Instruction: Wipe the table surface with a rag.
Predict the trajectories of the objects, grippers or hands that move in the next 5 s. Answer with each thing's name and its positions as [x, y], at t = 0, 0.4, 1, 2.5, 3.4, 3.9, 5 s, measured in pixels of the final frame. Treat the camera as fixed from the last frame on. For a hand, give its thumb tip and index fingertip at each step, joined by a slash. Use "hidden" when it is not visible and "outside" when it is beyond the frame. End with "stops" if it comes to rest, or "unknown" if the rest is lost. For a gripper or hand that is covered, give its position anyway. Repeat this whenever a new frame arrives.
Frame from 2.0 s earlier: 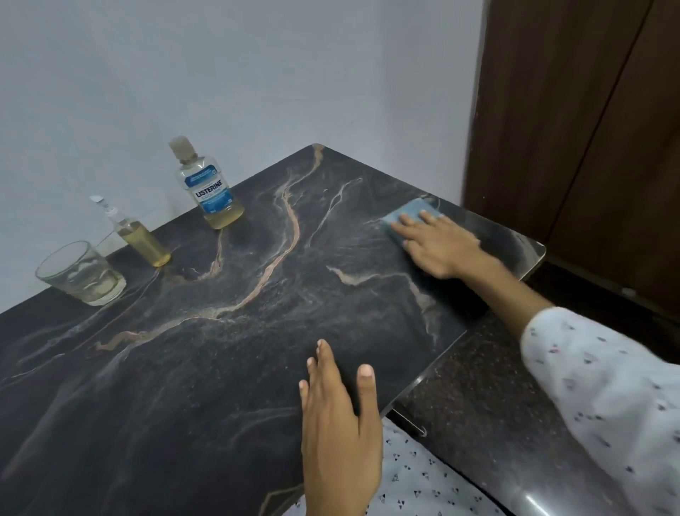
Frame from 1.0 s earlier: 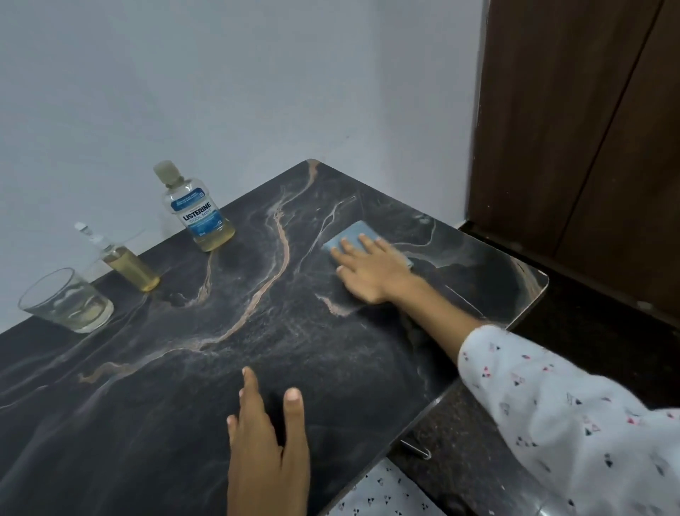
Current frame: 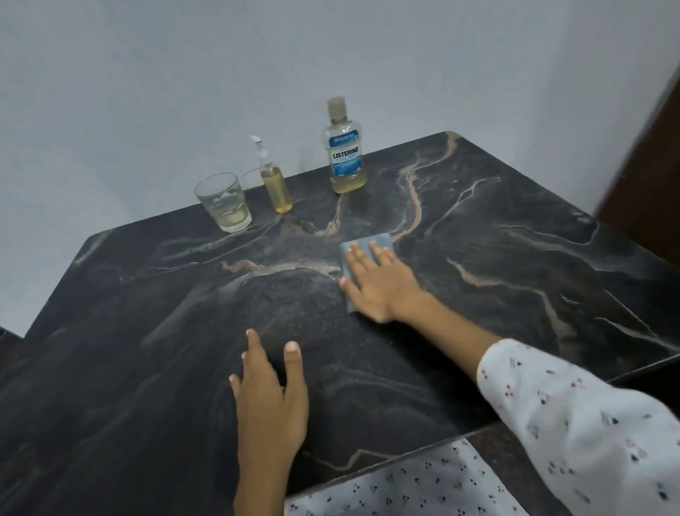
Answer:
blue rag: [367, 261] [400, 350] [332, 282] [261, 350] [273, 410] [382, 265] [223, 354]
left hand: [287, 340]/[244, 327] [268, 352]/[224, 339] [237, 358]/[202, 350] [223, 361]/[189, 353] [213, 367]/[180, 358] [232, 360]/[200, 349] [174, 380]/[151, 349]
right hand: [341, 276]/[349, 246] [395, 380]/[376, 325] [301, 301]/[310, 267] [288, 374]/[245, 362] [236, 452]/[223, 392] [359, 270]/[367, 241] [204, 378]/[192, 340]

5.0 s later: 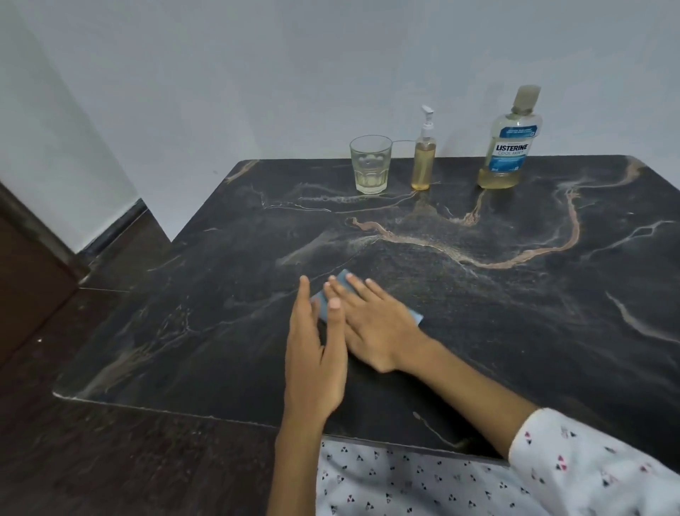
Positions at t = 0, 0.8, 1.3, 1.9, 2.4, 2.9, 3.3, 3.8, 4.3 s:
blue rag: [351, 298] [401, 288] [268, 306] [450, 263] [354, 356] [510, 237] [350, 297] [355, 222] [326, 268]
left hand: [342, 301]/[309, 268] [320, 309]/[298, 279] [239, 312]/[229, 294] [266, 318]/[273, 312] [262, 320]/[259, 298] [311, 329]/[299, 305] [299, 324]/[282, 304] [258, 300]/[245, 289] [218, 307]/[210, 294]
right hand: [332, 311]/[326, 276] [396, 299]/[402, 263] [256, 363]/[247, 307] [441, 269]/[449, 243] [359, 379]/[348, 327] [499, 239]/[507, 219] [356, 311]/[342, 278] [349, 227]/[352, 208] [329, 275]/[316, 245]

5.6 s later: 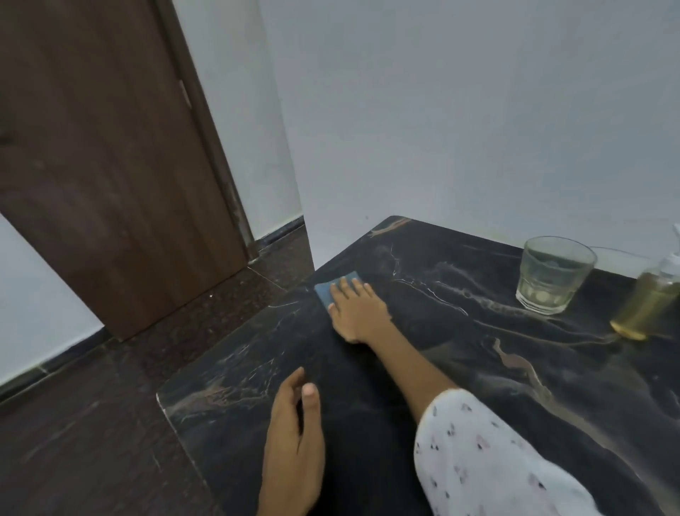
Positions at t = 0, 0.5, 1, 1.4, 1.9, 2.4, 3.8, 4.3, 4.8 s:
blue rag: [338, 294] [379, 321] [286, 327] [382, 280] [390, 296] [365, 245] hidden [444, 247] [439, 286]
left hand: [311, 378]/[302, 354] [298, 348]/[290, 331] [285, 348]/[288, 336] [291, 330]/[293, 318] [336, 288]/[333, 281] [356, 291]/[342, 280] unknown
right hand: [332, 301]/[335, 279] [379, 323]/[369, 294] [291, 341]/[277, 319] [380, 281]/[378, 262] [392, 300]/[385, 277] [364, 251]/[367, 237] unknown

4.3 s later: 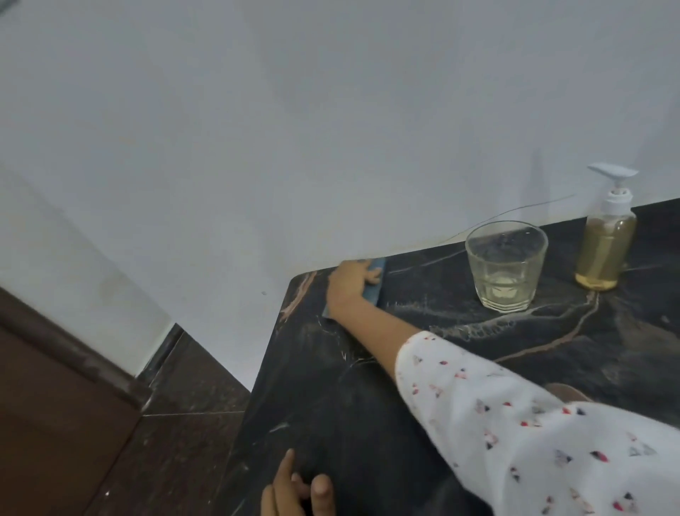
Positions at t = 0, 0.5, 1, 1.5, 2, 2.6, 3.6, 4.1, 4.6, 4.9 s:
blue rag: [368, 283] [404, 342] [383, 329] [524, 386] [614, 373] [559, 363] [459, 276] [538, 362] [654, 449] [629, 343]
clear drinking glass: [506, 267] [506, 267] [506, 267] [506, 267] [506, 267] [488, 253] [374, 230] [400, 251] [475, 258] [470, 265]
left hand: [342, 267]/[332, 276] [320, 476]/[292, 427] [316, 464]/[302, 428] [438, 474]/[410, 435] [536, 303]/[450, 261] [531, 253]/[463, 236] [416, 219]/[345, 205] [436, 245]/[376, 228] [517, 254]/[450, 238] [512, 261]/[447, 247]
right hand: [351, 280]/[359, 263] [380, 351]/[383, 310] [376, 340]/[367, 310] [515, 398]/[488, 352] [603, 381]/[574, 330] [554, 380]/[526, 329] [456, 282]/[447, 258] [555, 375]/[509, 339] outside/[612, 414] [635, 366]/[594, 319]

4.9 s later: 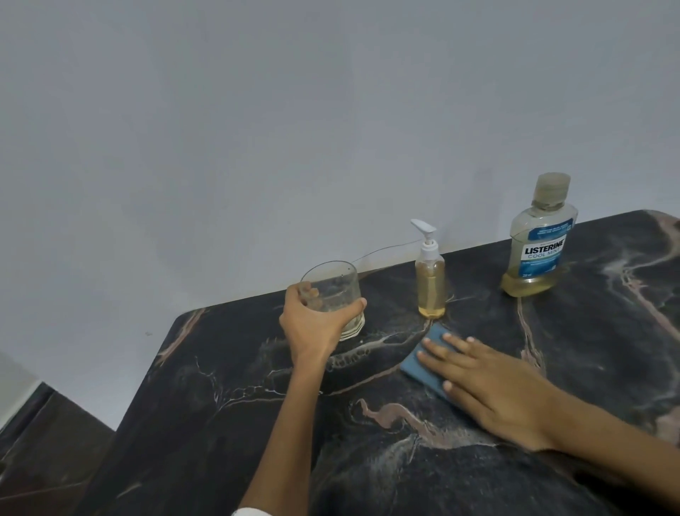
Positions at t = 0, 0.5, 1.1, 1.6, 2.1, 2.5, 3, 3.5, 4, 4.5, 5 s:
blue rag: [436, 364] [514, 391] [500, 380] [400, 301] [453, 290] [595, 441] [658, 456] [636, 330] outside [677, 315] [499, 284]
small pump bottle of yellow liquid: [430, 279] [430, 279] [429, 266] [385, 213] [398, 247] [418, 279] [428, 273] [436, 274] [443, 271] stops
Listerine mouthwash bottle: [540, 244] [540, 244] [540, 244] [540, 244] [540, 244] [540, 244] [540, 244] [540, 244] [540, 244] [538, 239] [557, 175]
left hand: [363, 297]/[316, 285] [371, 301]/[314, 281] [452, 274]/[428, 273] [414, 207]/[388, 204] [431, 238]/[406, 237] [450, 273]/[426, 271] [456, 270]/[428, 266] [468, 264]/[435, 274] [502, 268]/[435, 275] [544, 255]/[526, 237] [568, 194]/[536, 171]
right hand: [439, 383]/[414, 345] [530, 407]/[493, 368] [511, 391]/[495, 360] [392, 311]/[383, 286] [439, 295]/[438, 270] [629, 464]/[571, 408] outside/[622, 418] [641, 349]/[614, 306] outside outside/[649, 295] [505, 295]/[482, 272]

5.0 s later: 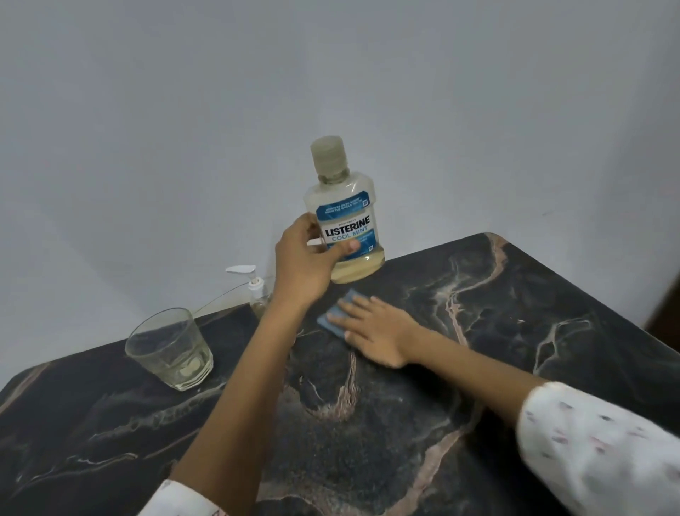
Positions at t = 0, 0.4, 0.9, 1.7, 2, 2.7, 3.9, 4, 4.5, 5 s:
blue rag: [342, 316] [444, 284] [500, 314] [480, 266] [435, 267] [491, 256] [545, 301] [542, 310] outside outside
Listerine mouthwash bottle: [345, 220] [333, 247] [360, 274] stops
left hand: [358, 237]/[337, 214] [343, 260]/[324, 241] [368, 289]/[353, 269] [365, 304]/[354, 276] [366, 305]/[352, 277] [366, 303]/[354, 277] [393, 335]/[353, 290] [409, 366]/[371, 318] [308, 505]/[276, 443] outside
right hand: [344, 327]/[330, 304] [444, 291]/[433, 269] [508, 330]/[486, 297] [483, 271]/[474, 251] [430, 279]/[425, 256] [492, 266]/[485, 245] [546, 314]/[532, 286] [533, 324]/[522, 294] outside outside

